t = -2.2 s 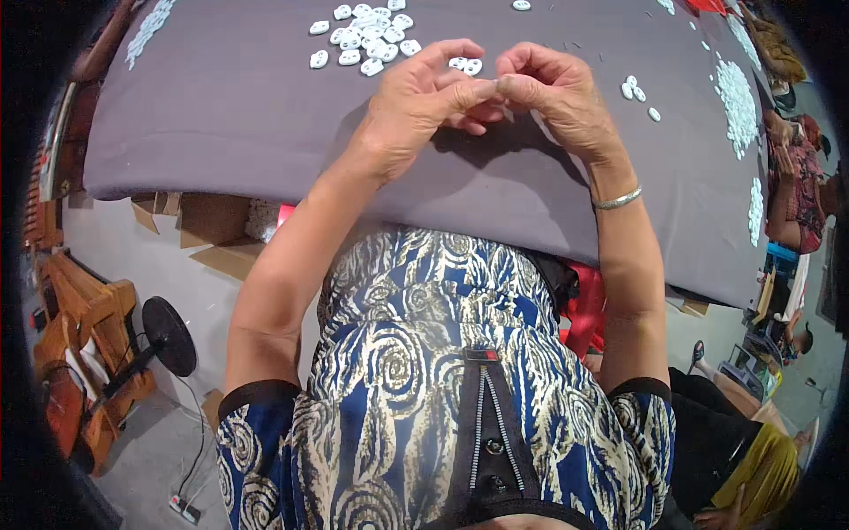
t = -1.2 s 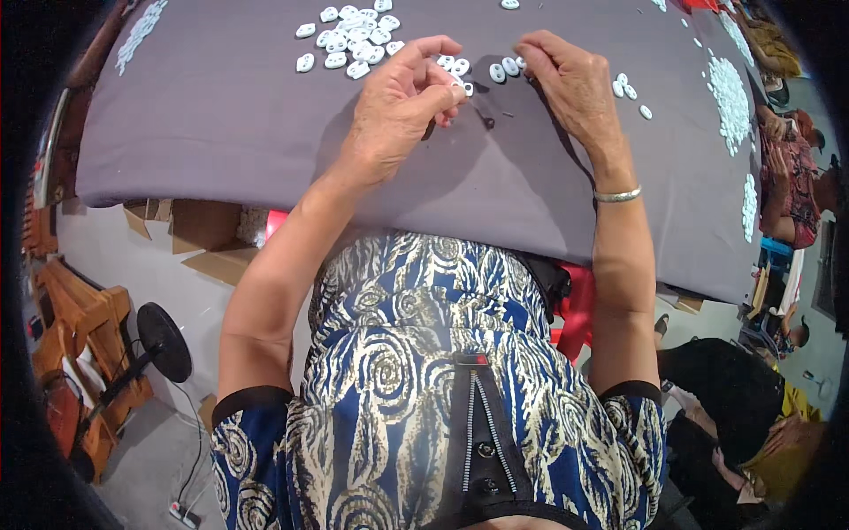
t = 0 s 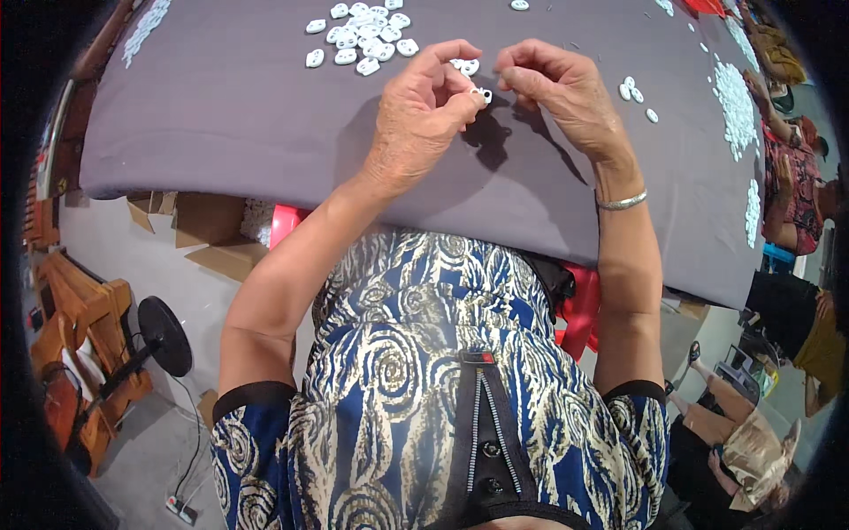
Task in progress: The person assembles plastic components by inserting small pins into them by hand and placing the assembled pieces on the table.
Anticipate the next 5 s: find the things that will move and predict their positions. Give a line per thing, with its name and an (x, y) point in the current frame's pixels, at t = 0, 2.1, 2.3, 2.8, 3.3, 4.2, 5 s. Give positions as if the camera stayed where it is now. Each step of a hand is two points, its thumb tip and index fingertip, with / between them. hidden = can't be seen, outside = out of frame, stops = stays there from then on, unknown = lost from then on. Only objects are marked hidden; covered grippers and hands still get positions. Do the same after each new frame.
small white two-hole plastic insert: (483, 95) (479, 90) (461, 82) (469, 78) (432, 78) hidden (471, 101)
white oval two-hole plastic shell: (506, 74) (506, 74) (506, 74) (512, 71) hidden hidden (481, 69)
small metal pin: (497, 74) hidden hidden hidden hidden hidden (473, 90)
left hand: (481, 100)/(477, 57) (474, 94)/(460, 56) (458, 83)/(449, 49) (460, 79)/(455, 50) (427, 81)/(419, 49) (407, 90)/(399, 57) (463, 100)/(455, 60)
right hand: (507, 71)/(499, 66) (531, 43)/(522, 51) (543, 68)/(542, 68) (510, 76)/(507, 59) (489, 78)/(488, 73) (487, 54)/(479, 50) (496, 65)/(480, 67)

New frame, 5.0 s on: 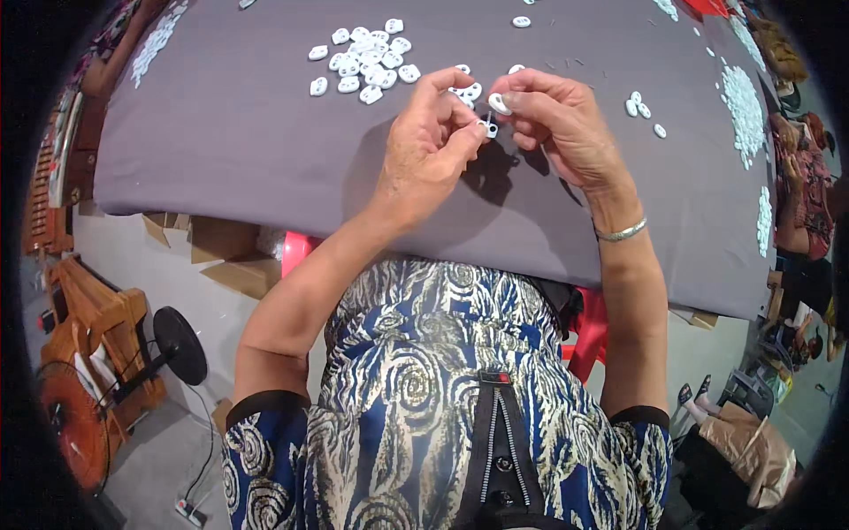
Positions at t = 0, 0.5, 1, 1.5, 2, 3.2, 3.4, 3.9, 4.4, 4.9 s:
white oval two-hole plastic shell: (499, 102) (494, 101) (522, 87) (510, 107) (512, 109) (483, 106) (484, 108) (484, 106) (478, 115) (481, 116)
right hand: (513, 92)/(497, 93) (506, 98)/(493, 93) (533, 86)/(526, 79) (524, 95)/(521, 82) (517, 107)/(522, 94) (500, 98)/(489, 96) (500, 98)/(489, 97) (498, 97)/(490, 96) (490, 108)/(487, 109) (489, 122)/(487, 105)

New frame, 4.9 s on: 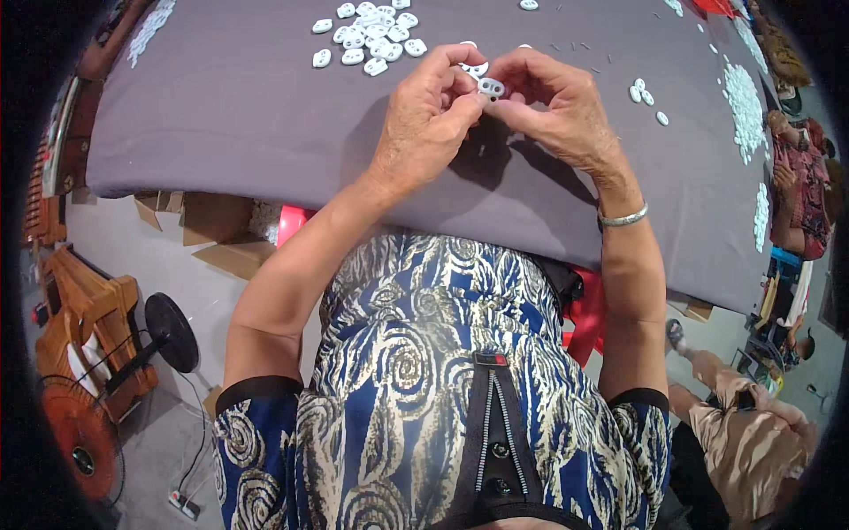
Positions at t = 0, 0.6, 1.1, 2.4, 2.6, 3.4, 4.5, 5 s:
left hand: (481, 96)/(483, 65) (488, 88)/(488, 53) (472, 100)/(468, 67) (471, 110)/(476, 85) (488, 101)/(492, 77) (452, 84)/(505, 94) (415, 58)/(460, 68) (438, 55)/(465, 63)
right hand: (497, 97)/(495, 81) (507, 97)/(504, 72) (491, 119)/(498, 99) (462, 139)/(476, 119) (478, 133)/(491, 109) (440, 147)/(459, 127) (436, 126)/(447, 115) (442, 117)/(459, 107)

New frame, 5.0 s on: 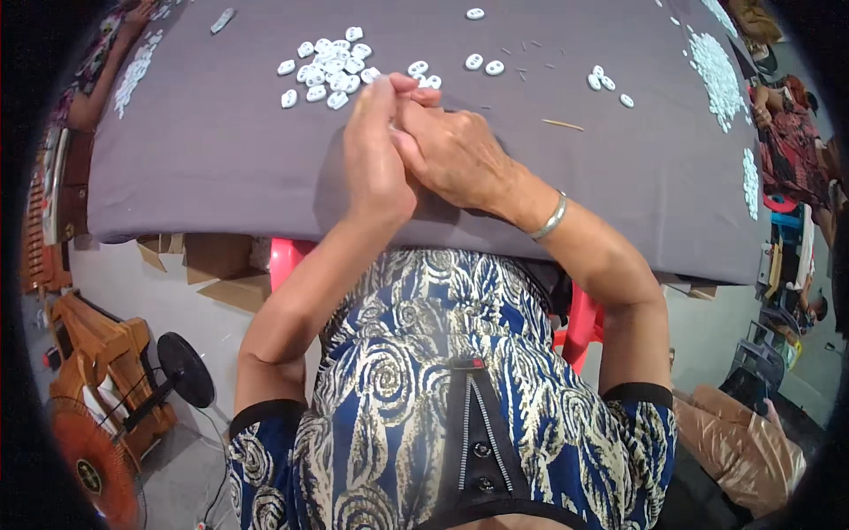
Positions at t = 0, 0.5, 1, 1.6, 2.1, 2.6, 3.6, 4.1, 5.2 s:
small white two-hole plastic insert: hidden hidden hidden outside (437, 96) (442, 107) (439, 112) (432, 110) (449, 113)
left hand: (382, 84)/(409, 85) (394, 88)/(398, 90) (331, 66)/(317, 57) (340, 68)/(338, 61) (443, 115)/(437, 85) (438, 110)/(435, 93) (425, 115)/(431, 87) (422, 113)/(418, 86) (444, 112)/(431, 85)
right hand: (395, 139)/(411, 127) (404, 125)/(435, 118) outside outside (444, 95)/(448, 80) (456, 108)/(457, 108) (439, 119)/(460, 126) (435, 116)/(446, 121) (538, 47)/(543, 52)

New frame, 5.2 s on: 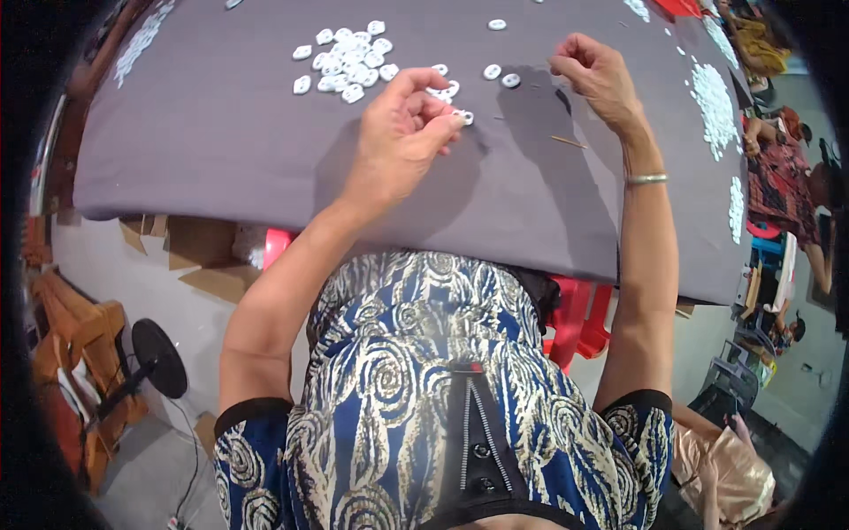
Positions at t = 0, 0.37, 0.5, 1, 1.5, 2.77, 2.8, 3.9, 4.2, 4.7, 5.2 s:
right hand: (552, 63)/(556, 69) (478, 97)/(471, 98) (474, 101)/(468, 105) (467, 101)/(464, 111) (465, 104)/(464, 111) (535, 70)/(534, 68) (531, 73)/(532, 69) (521, 87)/(510, 72) (520, 79)/(514, 69) (518, 85)/(513, 68) (519, 77)/(515, 64)

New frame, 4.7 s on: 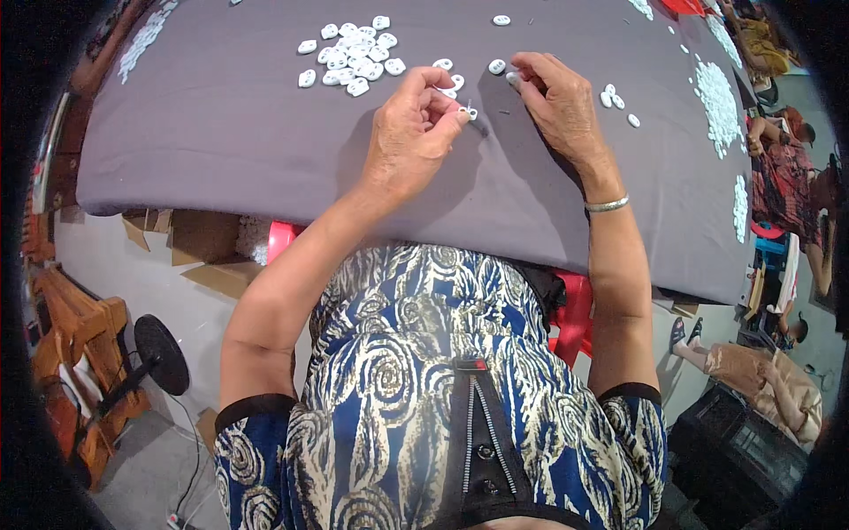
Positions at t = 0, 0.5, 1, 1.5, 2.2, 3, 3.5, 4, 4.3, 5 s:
white oval two-hole plastic shell: (513, 78) (521, 67) (518, 89) (476, 96) (472, 104) (468, 108) (475, 109) (471, 123) (477, 113) hidden
right hand: (525, 79)/(519, 63) (525, 71)/(521, 58) (523, 88)/(525, 79) (488, 91)/(480, 90) (485, 95)/(477, 94) (473, 122)/(473, 98) (471, 126)/(471, 96) (456, 142)/(475, 121) (459, 132)/(475, 117) (434, 157)/(428, 154)

